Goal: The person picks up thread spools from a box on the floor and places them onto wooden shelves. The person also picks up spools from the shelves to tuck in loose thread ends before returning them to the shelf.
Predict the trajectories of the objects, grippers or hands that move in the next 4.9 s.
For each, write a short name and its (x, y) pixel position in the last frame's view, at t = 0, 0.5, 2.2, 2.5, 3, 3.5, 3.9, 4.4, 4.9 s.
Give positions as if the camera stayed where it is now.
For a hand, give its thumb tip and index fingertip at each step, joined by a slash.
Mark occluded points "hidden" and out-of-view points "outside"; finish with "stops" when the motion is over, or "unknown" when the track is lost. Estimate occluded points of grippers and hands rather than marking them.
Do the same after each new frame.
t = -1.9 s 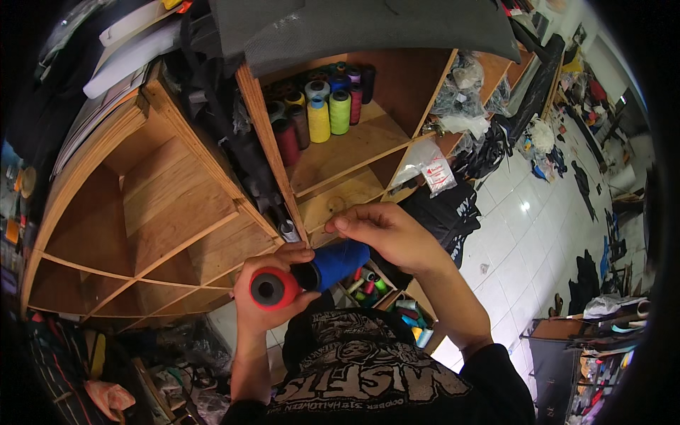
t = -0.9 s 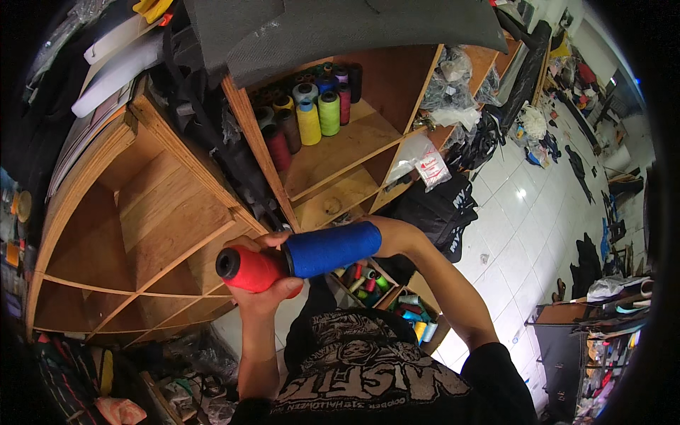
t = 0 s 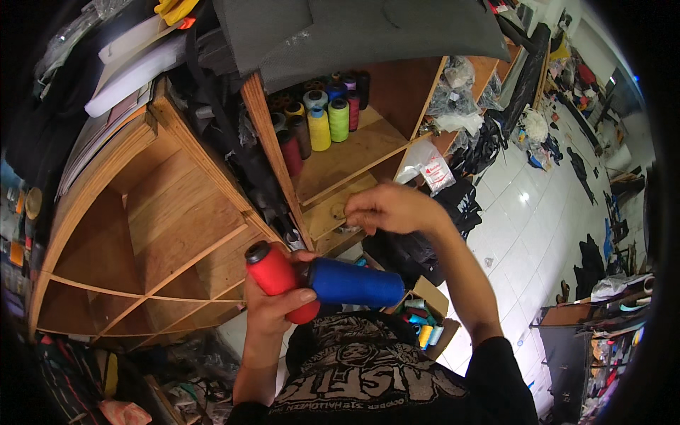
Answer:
large royal blue thread spool: (354, 285) (348, 227) (348, 205) (394, 243) (390, 222) (387, 108) (380, 106) (371, 103) (371, 103)
large red thread spool: (280, 280) (280, 269) (322, 272) (360, 299) (353, 276) (328, 245) (324, 238) (342, 217) (394, 234)
left hand: (312, 297)/(289, 248) (326, 265)/(279, 239) (301, 231)/(330, 226) (349, 255)/(376, 256) (355, 249)/(368, 250) (336, 233)/(333, 227) (338, 230)/(331, 222) (363, 210)/(356, 201) (373, 215)/(384, 205)
right hand: (353, 223)/(353, 221) (354, 255)/(357, 258) (374, 255)/(371, 211) (380, 287)/(361, 245) (391, 261)/(382, 217) (375, 121)/(393, 108) (355, 115)/(368, 98) (382, 168)/(381, 160) (401, 256)/(391, 239)

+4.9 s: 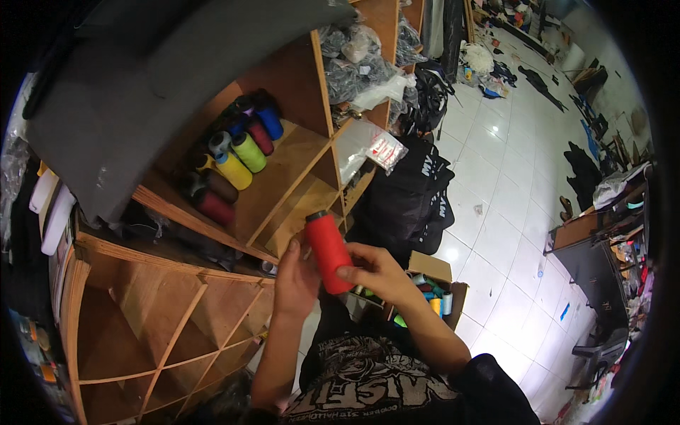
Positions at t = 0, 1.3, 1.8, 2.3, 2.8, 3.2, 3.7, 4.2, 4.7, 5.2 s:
large red thread spool: (329, 253) (431, 248) (421, 222) (399, 252) (393, 231) (378, 224) (348, 212) (290, 133) (281, 123) (283, 126)
left hand: (298, 244)/(312, 225) (361, 267)/(363, 259) (377, 291)/(380, 282) (365, 257)/(374, 245) (374, 256)/(376, 202) (365, 249)/(365, 214) (347, 228)/(335, 202) (266, 109)/(261, 96) (260, 119)/(260, 104) (264, 103)/(259, 92)
right hand: (340, 275)/(332, 256) (461, 241)/(417, 253) (423, 253)/(430, 221) (405, 293)/(409, 246) (426, 230)/(392, 243) (378, 257)/(397, 221) (353, 237)/(363, 206) (290, 144)/(301, 129) (292, 132)/(300, 123) (300, 139)/(307, 130)

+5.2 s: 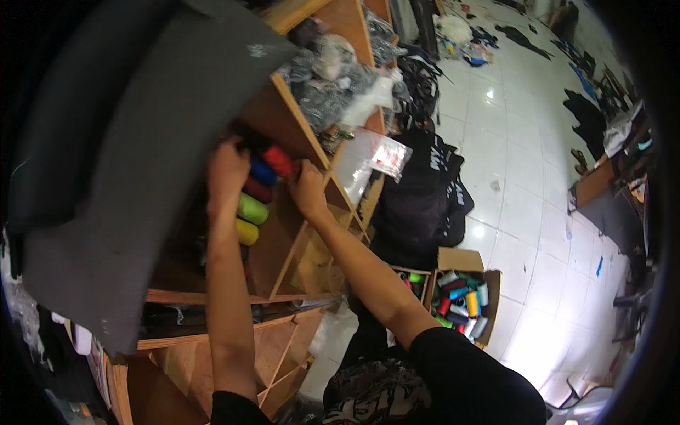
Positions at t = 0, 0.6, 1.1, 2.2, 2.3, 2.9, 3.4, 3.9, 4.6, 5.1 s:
slim red thread spool: hidden (395, 272) (386, 279) (382, 292) (380, 296) (379, 305) hidden hidden (333, 352) (315, 392)
turquoise thread spool: hidden (384, 272) (376, 274) (385, 295) (386, 297) (384, 297) (382, 296) (377, 302) (359, 331) (333, 369)
dark brown thread spool: hidden (392, 283) hidden (393, 285) (390, 290) (393, 275) (387, 270) (376, 274) (325, 353) (290, 407)
pale grey thread spool: hidden (395, 279) (395, 279) (395, 279) (395, 279) (395, 279) (396, 277) (397, 288) (319, 244) (241, 282)
left hand: (248, 151)/(240, 141) (380, 299)/(379, 297) (380, 285)/(377, 272) (377, 295)/(374, 291) (383, 298)/(380, 292) (379, 301)/(384, 294) (369, 292)/(374, 286) (356, 304)/(368, 294) (318, 347)/(330, 309) (293, 389)/(294, 354)
right hand: (297, 175)/(301, 164) (437, 300)/(438, 299) (378, 296)/(391, 285) (383, 316)/(391, 294) (383, 319)/(388, 299) (388, 296)/(392, 293) (392, 283)/(393, 278) (399, 293)/(398, 292) (325, 266)/(321, 235) (260, 289)/(252, 260)

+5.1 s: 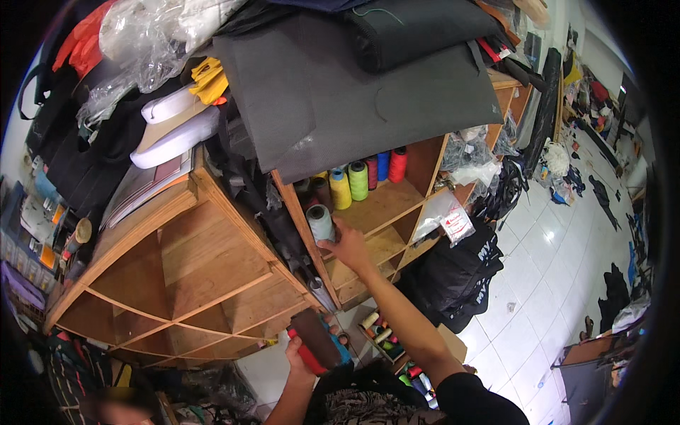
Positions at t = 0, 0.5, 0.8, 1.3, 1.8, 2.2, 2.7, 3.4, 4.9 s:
slim red thread spool: (307, 353) (301, 329) (324, 319) (307, 326) (305, 332) (325, 333) (330, 342) (310, 347) (358, 323)
turquoise thread spool: (336, 342) (337, 327) (339, 312) (321, 313) (328, 325) (349, 327) (354, 336) (334, 340) hidden
dark brown thread spool: (317, 338) (311, 313) (345, 294) (374, 234) (359, 279) (374, 265) (353, 269) (327, 271) (360, 258)
left hand: (295, 337)/(315, 310) (292, 316)/(306, 288) (319, 305)/(325, 281) (304, 314)/(304, 285) (312, 349)/(329, 304) (331, 348)/(360, 292) (337, 358)/(358, 315) (317, 361)/(322, 314) (370, 327)/(381, 298)
right hand: (321, 244)/(330, 219) (328, 295)/(336, 264) (352, 320)/(366, 289) (398, 238)/(384, 243) (382, 236)/(381, 266) (379, 230)/(390, 234) (384, 242)/(377, 231) (391, 222)/(387, 224) (374, 263)/(372, 258)

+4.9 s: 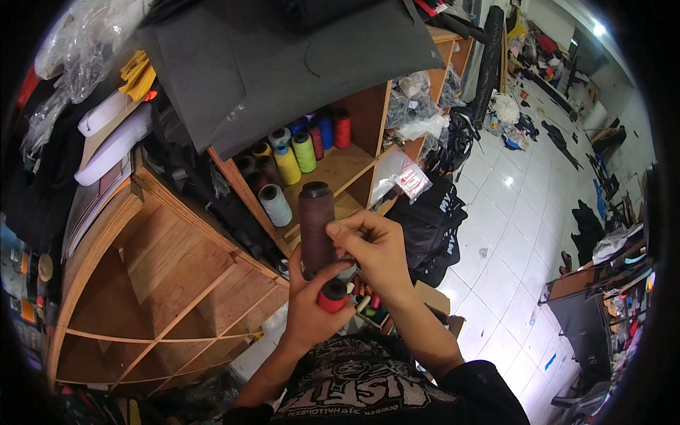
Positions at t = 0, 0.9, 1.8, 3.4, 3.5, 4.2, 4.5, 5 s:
slim red thread spool: (333, 296) (338, 314) (295, 309) (277, 295) (275, 295) (270, 307) (265, 294) (277, 244)
turquoise thread spool: hidden hidden (312, 286) (341, 220) (344, 212) (297, 173) (316, 166) (322, 186)
dark brown thread spool: (318, 228) (340, 240) (322, 176) (281, 181) stops
left hand: (347, 297)/(349, 265) (353, 320)/(361, 292) (301, 306)/(296, 267) (273, 285)/(264, 250) (272, 286)/(263, 251) (266, 297)/(259, 268) (277, 280)/(258, 266) (304, 228)/(278, 203)
right hand: (333, 230)/(331, 226) (365, 226)/(350, 214) (316, 193)/(325, 177) (367, 237)/(359, 228) (371, 227)/(363, 220) (295, 178)/(304, 163) (330, 154)/(345, 150) (346, 188)/(359, 161)

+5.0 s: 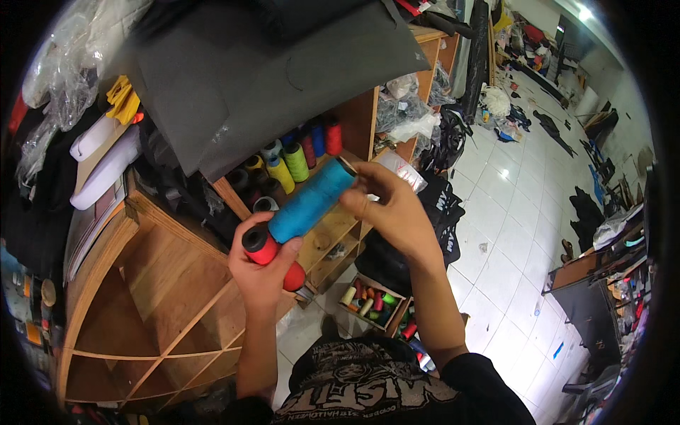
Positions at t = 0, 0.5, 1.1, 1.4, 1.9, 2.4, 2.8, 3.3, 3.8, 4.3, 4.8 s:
slim red thread spool: (273, 258) (276, 272) (282, 268) (268, 270) (281, 256) (316, 273) (298, 272) (276, 291) (272, 285) (300, 276) (295, 276)
turquoise thread spool: (312, 200) (313, 217) (313, 240) (329, 256) (320, 216) (323, 227) (321, 201) (291, 182) stops
left hand: (299, 240)/(272, 217) (289, 248)/(273, 224) (307, 265)/(286, 240) (303, 277)/(286, 247) (312, 249)/(286, 234) (310, 261)/(310, 244) (309, 264)/(299, 253) (286, 276)/(271, 268) (270, 265)/(263, 257) (272, 272)/(273, 253) (283, 277)/(270, 266)
right hand: (337, 199)/(350, 170) (327, 230)/(320, 231) (347, 218)/(344, 210) (346, 224)/(336, 219) (340, 214)/(333, 218) (337, 226)/(335, 234) (322, 209)/(331, 216) (293, 195)/(302, 180) (297, 287)/(297, 272) (318, 300)/(322, 266) (319, 290)/(318, 277)

